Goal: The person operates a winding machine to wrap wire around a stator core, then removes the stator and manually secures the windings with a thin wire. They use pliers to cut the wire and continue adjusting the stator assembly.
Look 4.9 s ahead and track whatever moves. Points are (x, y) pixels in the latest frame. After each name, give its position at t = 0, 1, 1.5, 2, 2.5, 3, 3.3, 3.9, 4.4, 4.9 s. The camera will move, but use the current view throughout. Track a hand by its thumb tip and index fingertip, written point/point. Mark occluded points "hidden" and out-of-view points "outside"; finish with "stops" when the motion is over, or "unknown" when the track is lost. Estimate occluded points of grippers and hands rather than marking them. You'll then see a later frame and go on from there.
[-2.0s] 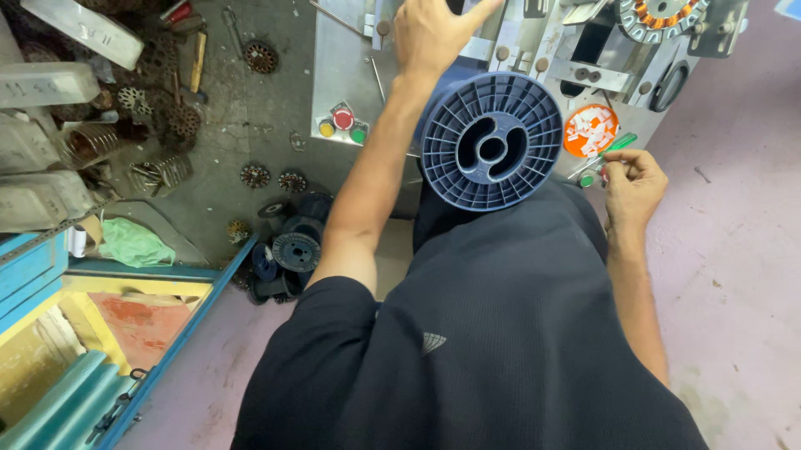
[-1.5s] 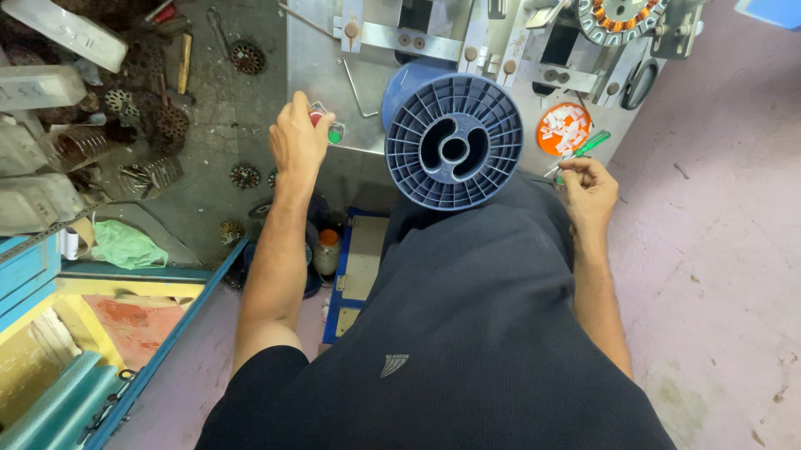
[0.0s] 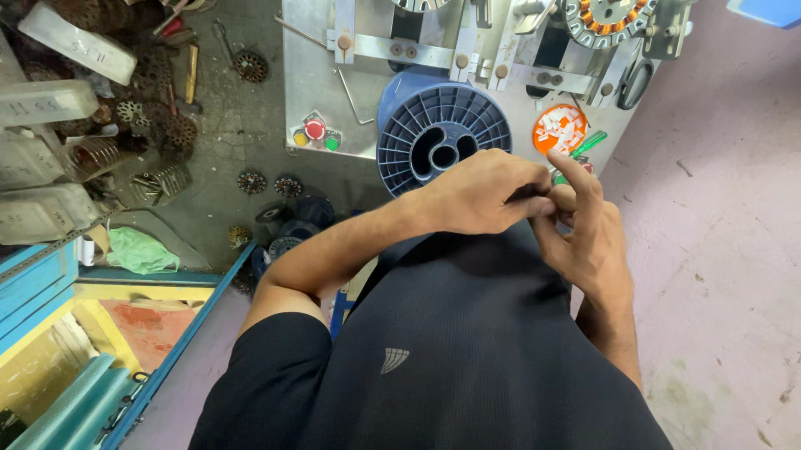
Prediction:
left hand: (549, 211)/(538, 195) (539, 219)/(525, 220) (542, 181)/(549, 181) (534, 206)/(531, 201) (538, 208)/(527, 209) (554, 199)/(558, 202) (554, 183)/(548, 187) (558, 193)/(558, 186) (554, 177)/(566, 171) (532, 238)/(528, 237)
right hand: (535, 205)/(560, 151) (544, 213)/(553, 207) (542, 192)/(551, 188) (547, 189)/(556, 187) (541, 199)/(548, 189) (548, 194)/(560, 186) (552, 189)/(563, 169) (567, 182)/(574, 182) (557, 184)/(566, 168) (543, 233)/(554, 219)

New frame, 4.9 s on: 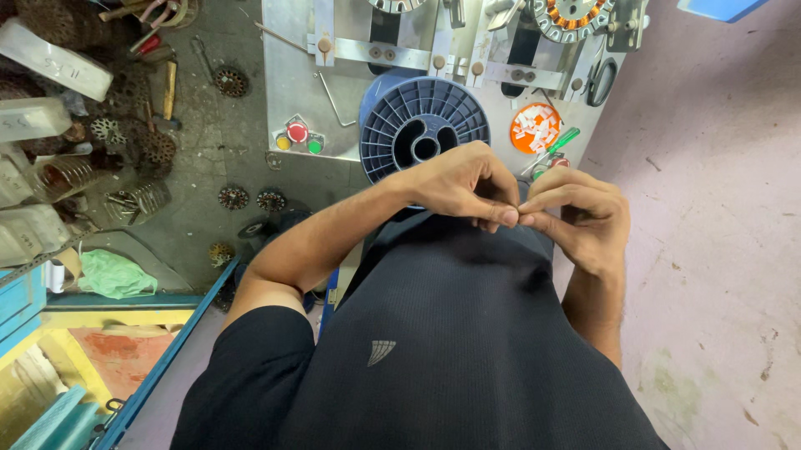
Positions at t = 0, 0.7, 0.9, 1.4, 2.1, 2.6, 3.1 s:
left hand: (515, 219)/(510, 220) (562, 183)/(565, 184) (586, 187)/(583, 185) (610, 189)/(598, 183) (575, 169)/(562, 150) (537, 165)/(527, 150) (511, 171)/(498, 165)
right hand: (524, 215)/(534, 201) (565, 187)/(579, 179) (586, 190)/(604, 173) (609, 189)/(618, 174) outside unknown

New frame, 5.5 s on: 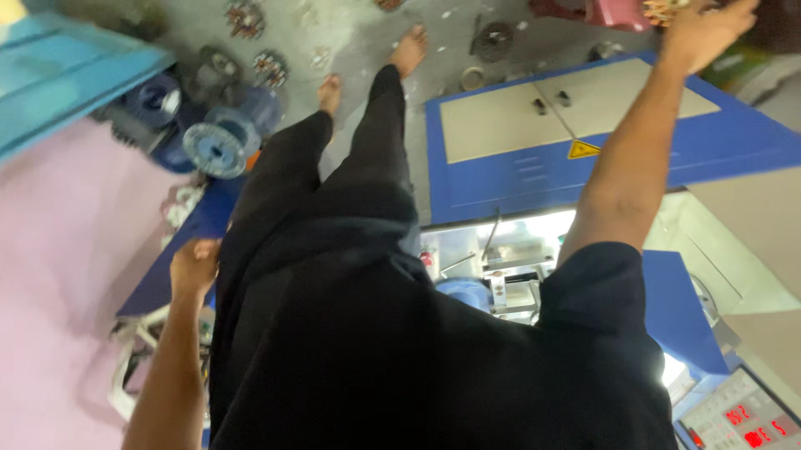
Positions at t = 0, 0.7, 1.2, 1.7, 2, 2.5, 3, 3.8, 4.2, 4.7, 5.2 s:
copper-wound stator with steel shaft and green rim: hidden (552, 107) (479, 318) (583, 447) outside outside outside outside outside outside (635, 422)
copper-wound stator with silver toothed rim: (708, 397) (708, 397) (708, 397) (708, 397) (708, 397) (708, 397) (686, 406) (679, 397) (677, 396) hidden hidden
left hand: (219, 246)/(218, 247) (241, 241)/(237, 241) (446, 326)/(467, 271) outside outside outside outside outside outside outside outside

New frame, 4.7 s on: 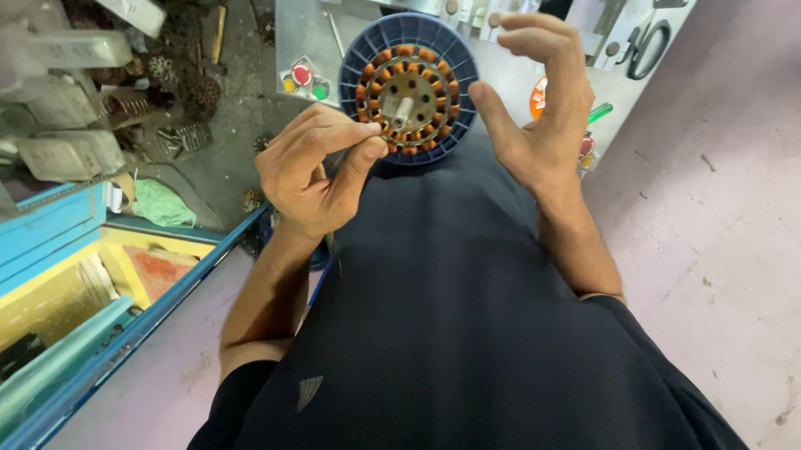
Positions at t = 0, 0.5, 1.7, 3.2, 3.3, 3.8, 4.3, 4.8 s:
copper-wound stator with steel shaft and green rim: (407, 100) (383, 76) (371, 94) (347, 82) (347, 81) (348, 83) (360, 77) (361, 79)
thin copper wire strand: hidden (371, 210) (371, 262) (355, 132) (352, 131) (347, 139) (376, 101) (378, 115)
left hand: (385, 138)/(368, 127) (382, 250)/(372, 235) (361, 237)/(332, 179) (357, 118)/(341, 108) (355, 115)/(340, 105) (344, 119)/(326, 108) (371, 122)/(349, 87) (377, 127)/(358, 103)
right hand: (477, 86)/(512, 49) (410, 78)/(387, 53) (390, 51)/(383, 57) (366, 116)/(366, 101) (362, 120)/(363, 101) (366, 126)/(364, 107) (396, 103)/(381, 79) (390, 123)/(381, 97)

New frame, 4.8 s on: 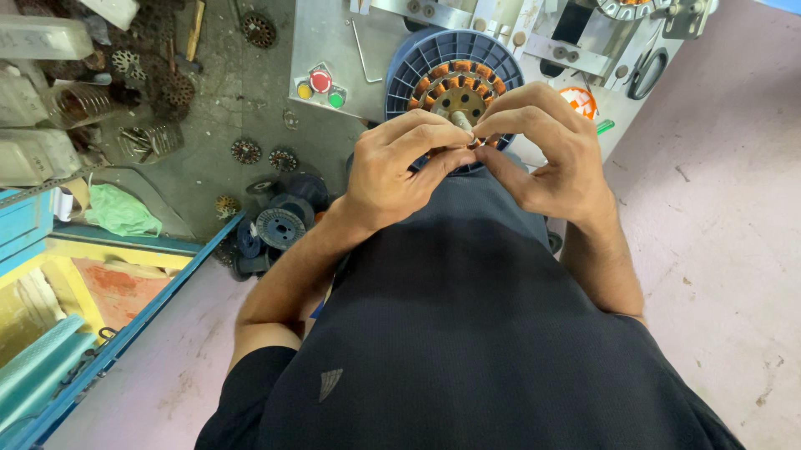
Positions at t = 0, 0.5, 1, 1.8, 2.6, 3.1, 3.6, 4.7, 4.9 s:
copper-wound stator with steel shaft and green rim: (456, 108) (458, 111) (458, 111) (458, 113) (493, 140) (523, 111) (486, 109) (475, 105) (488, 105)
thin copper wire strand: (477, 145) (475, 229) (440, 249) hidden hidden hidden hidden (386, 108) (385, 94)
left hand: (476, 157)/(467, 134) (467, 260)/(461, 217) (323, 359)/(331, 304) (470, 134)/(472, 125) (415, 148)/(399, 139) (252, 118)/(177, 96) (466, 129)/(467, 111) (315, 67)/(314, 67) (306, 46)/(303, 45)
right hand: (476, 152)/(482, 128) (464, 187)/(465, 169) (484, 204)/(485, 190) (580, 183)/(743, 76) (454, 214)/(524, 83) (488, 176)/(547, 54) (460, 169)/(507, 58) (451, 147)/(489, 89) (472, 124)/(463, 110)

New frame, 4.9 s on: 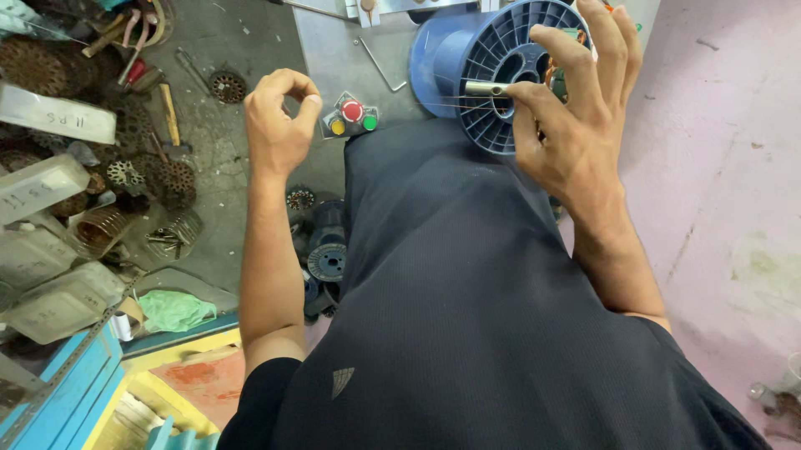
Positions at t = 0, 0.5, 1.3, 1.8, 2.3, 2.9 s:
copper-wound stator with steel shaft and green rim: (558, 82) (587, 70) (606, 89) (621, 84) (637, 132) (637, 132)
left hand: (313, 95)/(309, 96) (398, 90)/(403, 55) (518, 108)/(546, 70) (548, 115)/(545, 44) (650, 23)/(651, 12) (596, 63)/(576, 25)
right hand: (523, 99)/(512, 91) (509, 130)/(498, 125) (647, 109)/(659, 109) (617, 68)/(635, 77) outside (619, 67)/(649, 54)

